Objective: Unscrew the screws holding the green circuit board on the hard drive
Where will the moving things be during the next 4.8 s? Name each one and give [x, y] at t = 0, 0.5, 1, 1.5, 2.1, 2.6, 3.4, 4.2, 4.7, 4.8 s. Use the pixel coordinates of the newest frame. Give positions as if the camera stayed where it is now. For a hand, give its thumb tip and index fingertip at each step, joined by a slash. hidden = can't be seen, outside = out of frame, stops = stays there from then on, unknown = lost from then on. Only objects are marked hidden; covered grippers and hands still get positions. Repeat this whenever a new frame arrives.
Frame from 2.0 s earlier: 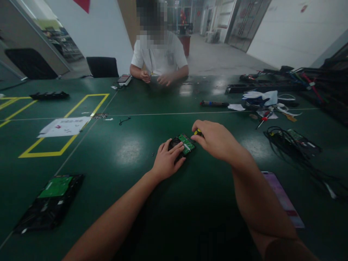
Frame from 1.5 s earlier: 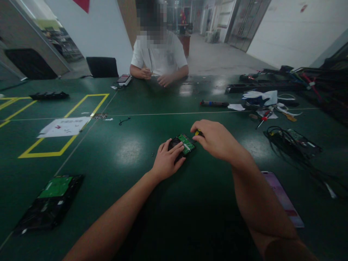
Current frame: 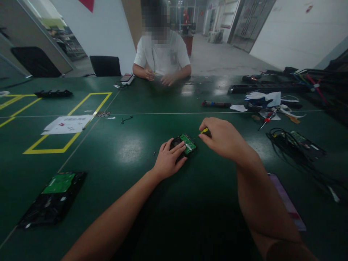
black hard drive with green circuit board: [183, 146] [183, 150] [181, 153] [181, 153] [181, 153] [181, 153] [181, 153] [180, 153] [182, 151] [184, 152]
yellow and black screwdriver: [204, 131] [202, 128] [203, 120] [210, 135] [215, 146] [211, 159] [202, 171] [217, 156] [214, 157] [213, 158]
left hand: [185, 158]/[187, 147] [183, 163]/[187, 147] [156, 145]/[158, 138] [152, 154]/[153, 152] [153, 155]/[153, 156] [157, 157]/[157, 158] [188, 165]/[189, 171] [179, 161]/[164, 146] [182, 165]/[168, 147] [182, 161]/[170, 144]
right hand: [204, 134]/[202, 132] [204, 126]/[204, 120] [205, 117]/[204, 119] [208, 138]/[209, 133] [211, 148]/[214, 143] [203, 158]/[206, 157] [192, 170]/[191, 170] [207, 154]/[205, 153] [204, 157]/[202, 159] [204, 160]/[202, 162]

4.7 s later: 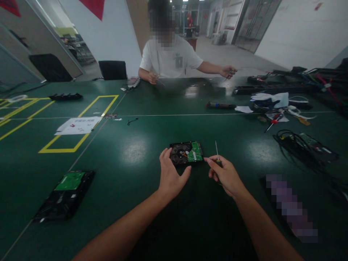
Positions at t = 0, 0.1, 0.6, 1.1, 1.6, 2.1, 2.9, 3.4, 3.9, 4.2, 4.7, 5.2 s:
yellow and black screwdriver: [219, 159] [218, 160] [213, 160] [208, 165] [212, 162] [214, 161] [217, 161] [209, 161] [213, 162] [210, 162] [214, 160] [220, 154]
left hand: [187, 166]/[173, 148] [187, 163]/[175, 146] [200, 180]/[205, 166] [198, 176]/[202, 165] [197, 174]/[201, 164] [197, 174]/[202, 164] [195, 173]/[202, 164] [195, 173]/[203, 164] [199, 173]/[204, 165] [199, 172]/[203, 166] [198, 173]/[203, 166] [200, 169]/[203, 165]
right hand: [208, 159]/[206, 160] [208, 162]/[207, 164] [209, 161]/[207, 161] [204, 164]/[202, 164] [208, 164]/[206, 163] [209, 162]/[208, 162] [211, 162]/[209, 161] [206, 162]/[204, 163] [208, 161]/[206, 162] [205, 163]/[203, 164] [208, 161]/[207, 162] [218, 160]/[221, 150]

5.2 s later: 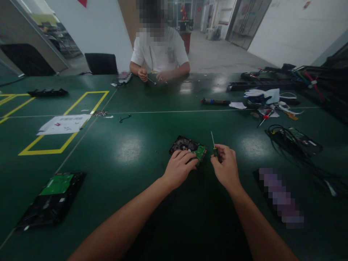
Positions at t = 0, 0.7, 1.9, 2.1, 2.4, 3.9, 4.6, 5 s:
yellow and black screwdriver: [215, 149] [225, 150] [221, 150] [222, 150] [220, 150] [218, 145] stops
left hand: [196, 165]/[199, 161] [195, 167]/[198, 161] [194, 167]/[198, 160] [193, 167]/[198, 161] [194, 167]/[198, 160] [188, 162]/[195, 152] [191, 168]/[194, 152] [191, 168]/[194, 153]
right hand: [214, 155]/[216, 145] [220, 152]/[238, 141] [217, 151]/[232, 139] [217, 152]/[232, 139] [216, 153]/[231, 139] [215, 148]/[225, 136] stops

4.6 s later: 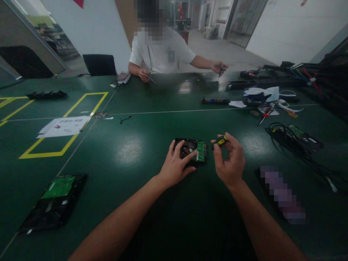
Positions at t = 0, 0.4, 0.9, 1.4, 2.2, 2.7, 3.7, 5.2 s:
right hand: [216, 148]/[226, 133] [214, 148]/[228, 135] [216, 147]/[227, 134] [217, 149]/[225, 136] [217, 149]/[225, 137] [221, 149]/[230, 136] [221, 149]/[228, 137] [217, 146]/[216, 133]

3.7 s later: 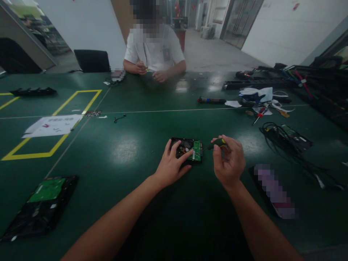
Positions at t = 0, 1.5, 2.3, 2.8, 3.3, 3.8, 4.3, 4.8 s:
black hard drive with green circuit board: [186, 150] [186, 150] [186, 150] [182, 144] stops
yellow and black screwdriver: [214, 145] [209, 144] [207, 142] [197, 130] [204, 126] stops
left hand: [187, 165]/[192, 151] [184, 160]/[191, 151] [183, 159]/[191, 150] [182, 152]/[188, 143] [182, 150]/[188, 141] [183, 150]/[188, 141] [182, 150]/[188, 141] [186, 154]/[187, 140]
right hand: [216, 149]/[223, 137] [213, 146]/[212, 133] [211, 143]/[208, 128] [198, 125]/[193, 119] [207, 117]/[204, 121] [203, 119]/[200, 123] [202, 128]/[200, 124] [204, 128]/[200, 126]

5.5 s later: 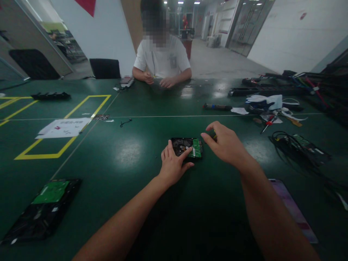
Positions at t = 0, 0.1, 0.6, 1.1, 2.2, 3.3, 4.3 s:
yellow and black screwdriver: [210, 136] [209, 136] [207, 139] [211, 134] [206, 135] [203, 138] [203, 138]
right hand: [205, 134]/[206, 131] [207, 134]/[205, 130] [208, 128]/[202, 131] [205, 133]/[201, 132] [209, 125]/[203, 130] [203, 127]/[207, 124] [200, 135]/[200, 134]

